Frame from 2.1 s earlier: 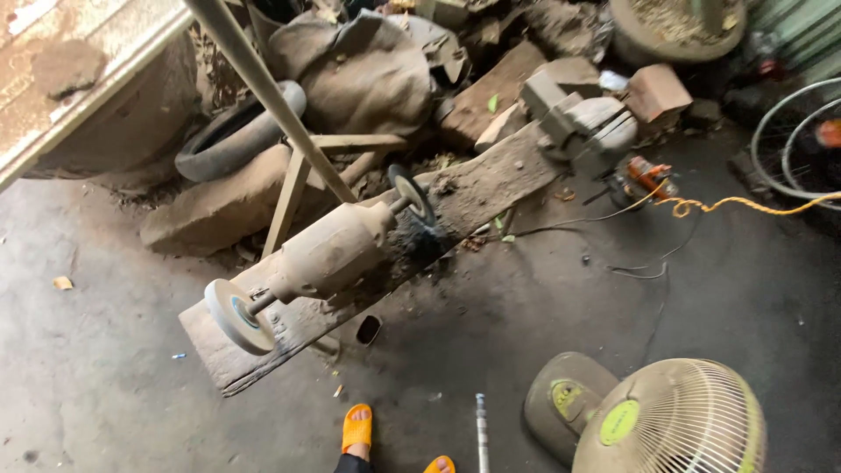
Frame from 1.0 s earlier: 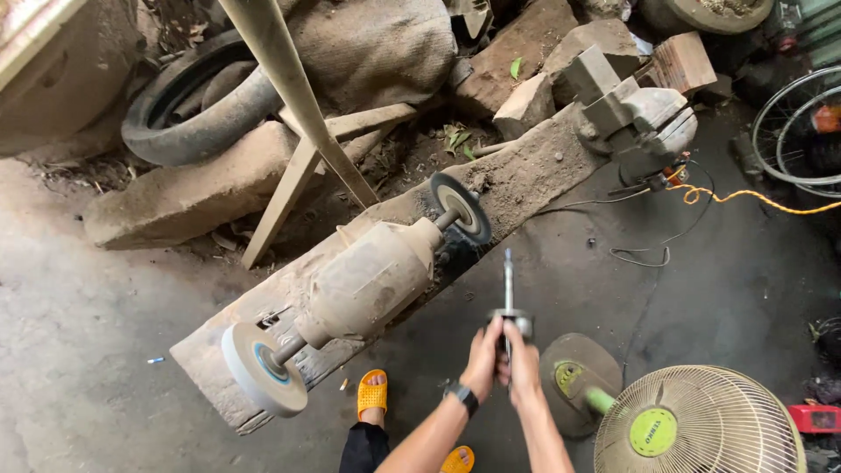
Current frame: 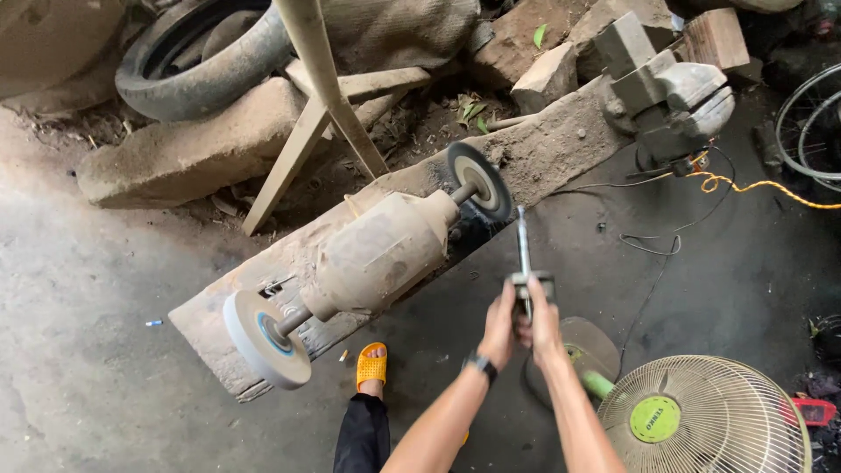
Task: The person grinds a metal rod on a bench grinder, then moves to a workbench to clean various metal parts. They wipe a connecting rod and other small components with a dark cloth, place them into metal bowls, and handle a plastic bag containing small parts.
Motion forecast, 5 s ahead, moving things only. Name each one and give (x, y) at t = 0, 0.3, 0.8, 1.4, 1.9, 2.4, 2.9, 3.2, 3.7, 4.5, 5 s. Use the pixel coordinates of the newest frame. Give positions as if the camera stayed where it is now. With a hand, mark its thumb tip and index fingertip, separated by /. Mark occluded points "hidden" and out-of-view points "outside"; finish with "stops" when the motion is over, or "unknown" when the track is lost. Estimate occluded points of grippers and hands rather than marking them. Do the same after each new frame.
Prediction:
crankshaft assembly with connecting rod: (530, 284) (524, 288) (509, 286) (528, 322) (569, 299) (557, 321) (574, 279) (566, 300) (571, 285) (549, 302) (557, 308)
left hand: (512, 286)/(518, 295) (505, 280)/(520, 303) (497, 291)/(503, 302) (523, 327)/(521, 337) (549, 297)/(573, 308) (561, 328)/(543, 319) (551, 281)/(574, 284) (547, 307)/(566, 317) (557, 289)/(567, 308) (536, 305)/(546, 320) (541, 310)/(561, 318)
right hand: (537, 283)/(525, 316) (526, 283)/(519, 316) (522, 284)/(508, 316) (542, 324)/(523, 337) (564, 300)/(562, 321) (577, 321)/(552, 328) (567, 280)/(566, 300) (562, 306)/(559, 333) (571, 289)/(561, 316) (557, 301)/(547, 331) (557, 312)/(547, 338)

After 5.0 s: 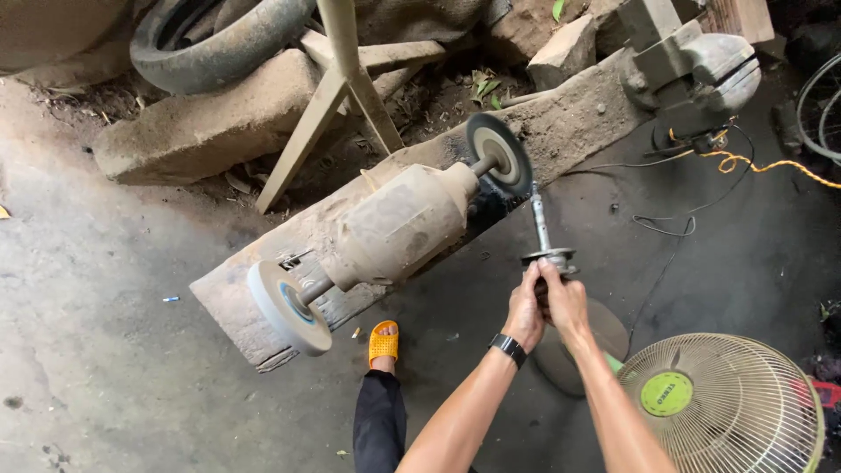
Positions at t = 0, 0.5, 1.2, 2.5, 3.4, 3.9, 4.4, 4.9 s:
crankshaft assembly with connecting rod: (548, 261) (544, 251) (545, 282) (538, 255) (526, 267) (534, 272) (513, 346) (426, 412)
left hand: (531, 265)/(552, 271) (528, 260)/(541, 276) (536, 299)/(522, 286) (528, 257)/(537, 279) (501, 255)/(530, 260) (506, 261)/(536, 268) (363, 253)/(358, 255) (366, 435)/(371, 424)
right hand: (548, 266)/(540, 293) (549, 253)/(542, 286) (556, 280)/(537, 303) (547, 249)/(538, 284) (515, 268)/(523, 277) (520, 275)/(531, 285) (519, 352)/(498, 363) (430, 430)/(431, 423)

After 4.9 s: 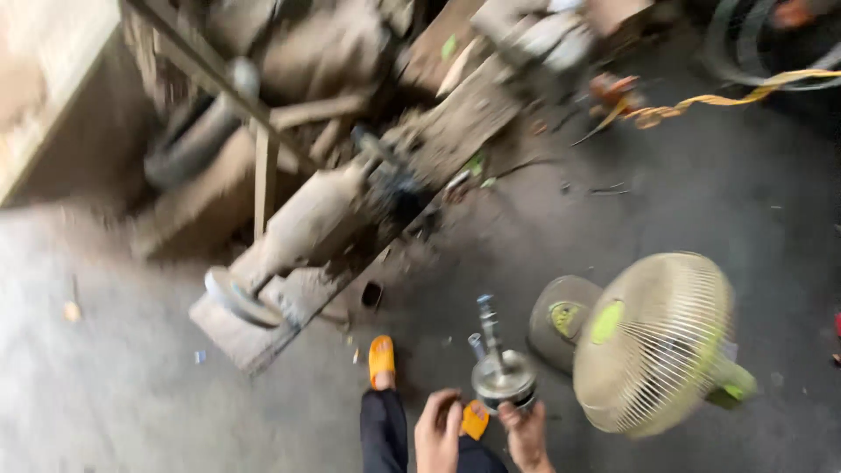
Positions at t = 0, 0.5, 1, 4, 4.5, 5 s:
crankshaft assembly with connecting rod: (503, 381) (496, 347) outside outside hidden outside
left hand: (456, 396)/(459, 389) (492, 374)/(476, 316) (553, 459)/outside unknown
right hand: (508, 394)/(509, 391) (512, 404)/(516, 361) outside outside unknown

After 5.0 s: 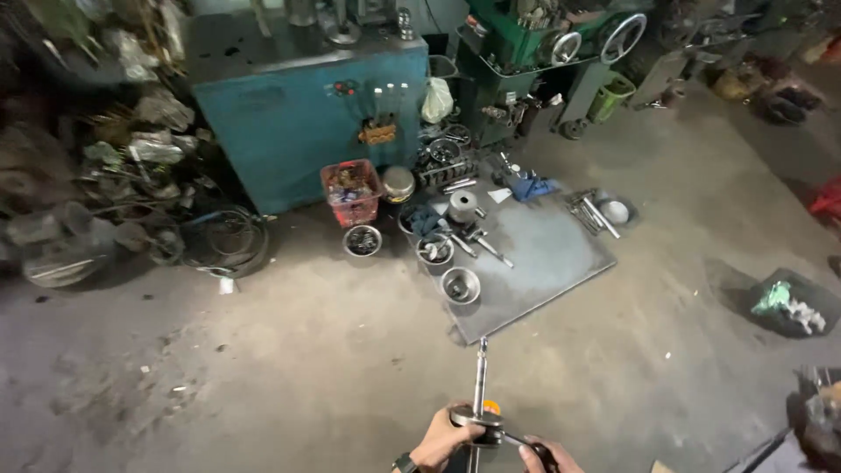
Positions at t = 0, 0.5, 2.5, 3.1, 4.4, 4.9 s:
crankshaft assembly with connecting rod: (477, 423) (574, 300) (492, 248) (478, 242) (444, 314) (430, 343)
left hand: (479, 431)/(480, 411) (589, 286)/(575, 278) (502, 256)/(494, 252) (477, 243)/(476, 242) (451, 319)/(450, 322) (452, 349)/(447, 351)
right hand: (526, 448)/(531, 441) (613, 317)/(618, 314) (494, 241)/(491, 238) (478, 237)/(474, 234) (457, 218)/(450, 215) (459, 215)/(451, 213)

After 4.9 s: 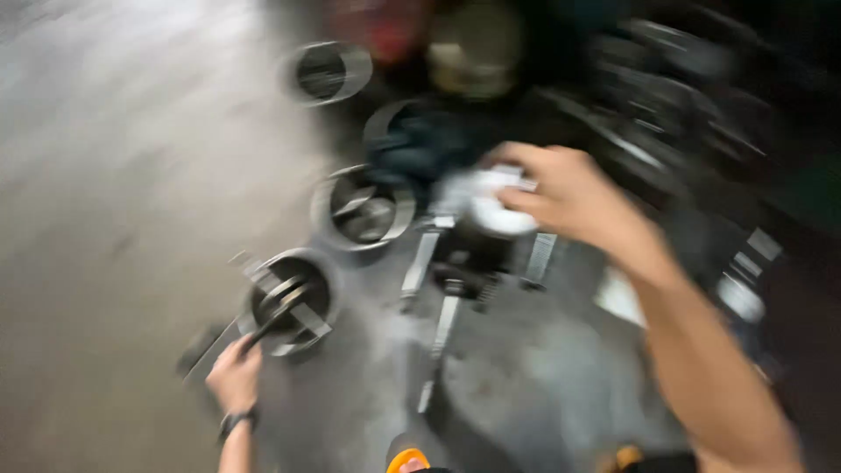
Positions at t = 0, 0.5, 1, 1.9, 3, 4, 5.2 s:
crankshaft assembly with connecting rod: (282, 300) (297, 288) (301, 290) (308, 293) stops
dial gauge on stand: hidden outside (782, 252) (779, 272) (803, 264) (803, 264) hidden
metal hammer: (447, 322) (447, 322) (447, 322) (447, 322) (447, 322) (467, 302) (507, 303)
thick steel cylinder with center hole: (497, 210) (497, 210) (497, 210) (497, 210) (497, 210) (517, 167) (546, 144)
crankshaft half with disc and shaft: (372, 218) (372, 218) (372, 218) (372, 218) (372, 218) (372, 218) (389, 213)
left hand: (255, 345)/(250, 338) (346, 277)/(348, 250) (648, 304)/(646, 283) (704, 287)/(691, 260) (527, 324)/(507, 332) (462, 361)/(457, 349) (381, 236)/(375, 233)
right hand: (492, 195)/(491, 167) (740, 127)/(746, 104) outside outside (795, 141)/(789, 111) (535, 149)/(521, 123) (414, 221)/(407, 203)

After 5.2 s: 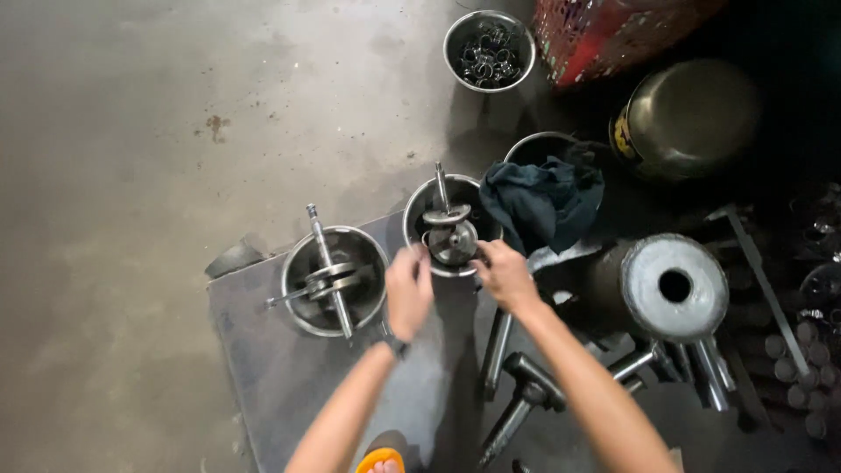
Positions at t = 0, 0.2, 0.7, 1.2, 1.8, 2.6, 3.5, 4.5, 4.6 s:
crankshaft half with disc and shaft: (445, 213) (448, 216) (434, 222) (398, 357) (404, 340) stops
crankshaft half with disc and shaft: (453, 243) (454, 245) (483, 250) (445, 313) (450, 304) stops
dark teal cloth: (541, 200) (541, 200) (541, 200) (541, 200) (536, 201) (516, 408) (540, 363) (532, 353) (526, 350)
steel connecting rod: hidden hidden hidden (444, 231) (444, 231) (459, 218) (503, 369) (507, 367) (520, 376)
left hand: (433, 262)/(429, 254) (449, 207)/(438, 198) (432, 214)/(420, 214) (403, 360)/(396, 348) (390, 385)/(385, 364) (451, 223)/(449, 216) (483, 378)/(495, 382) (496, 373)/(497, 381) (511, 390)/(505, 391)
right hand: (472, 265)/(476, 244) (445, 257)/(454, 240) (489, 230)/(487, 243) (447, 319)/(449, 307) (576, 188)/(578, 193) (554, 404)/(551, 384) (556, 369)/(560, 348) (531, 351)/(530, 334) (530, 326)/(534, 321)

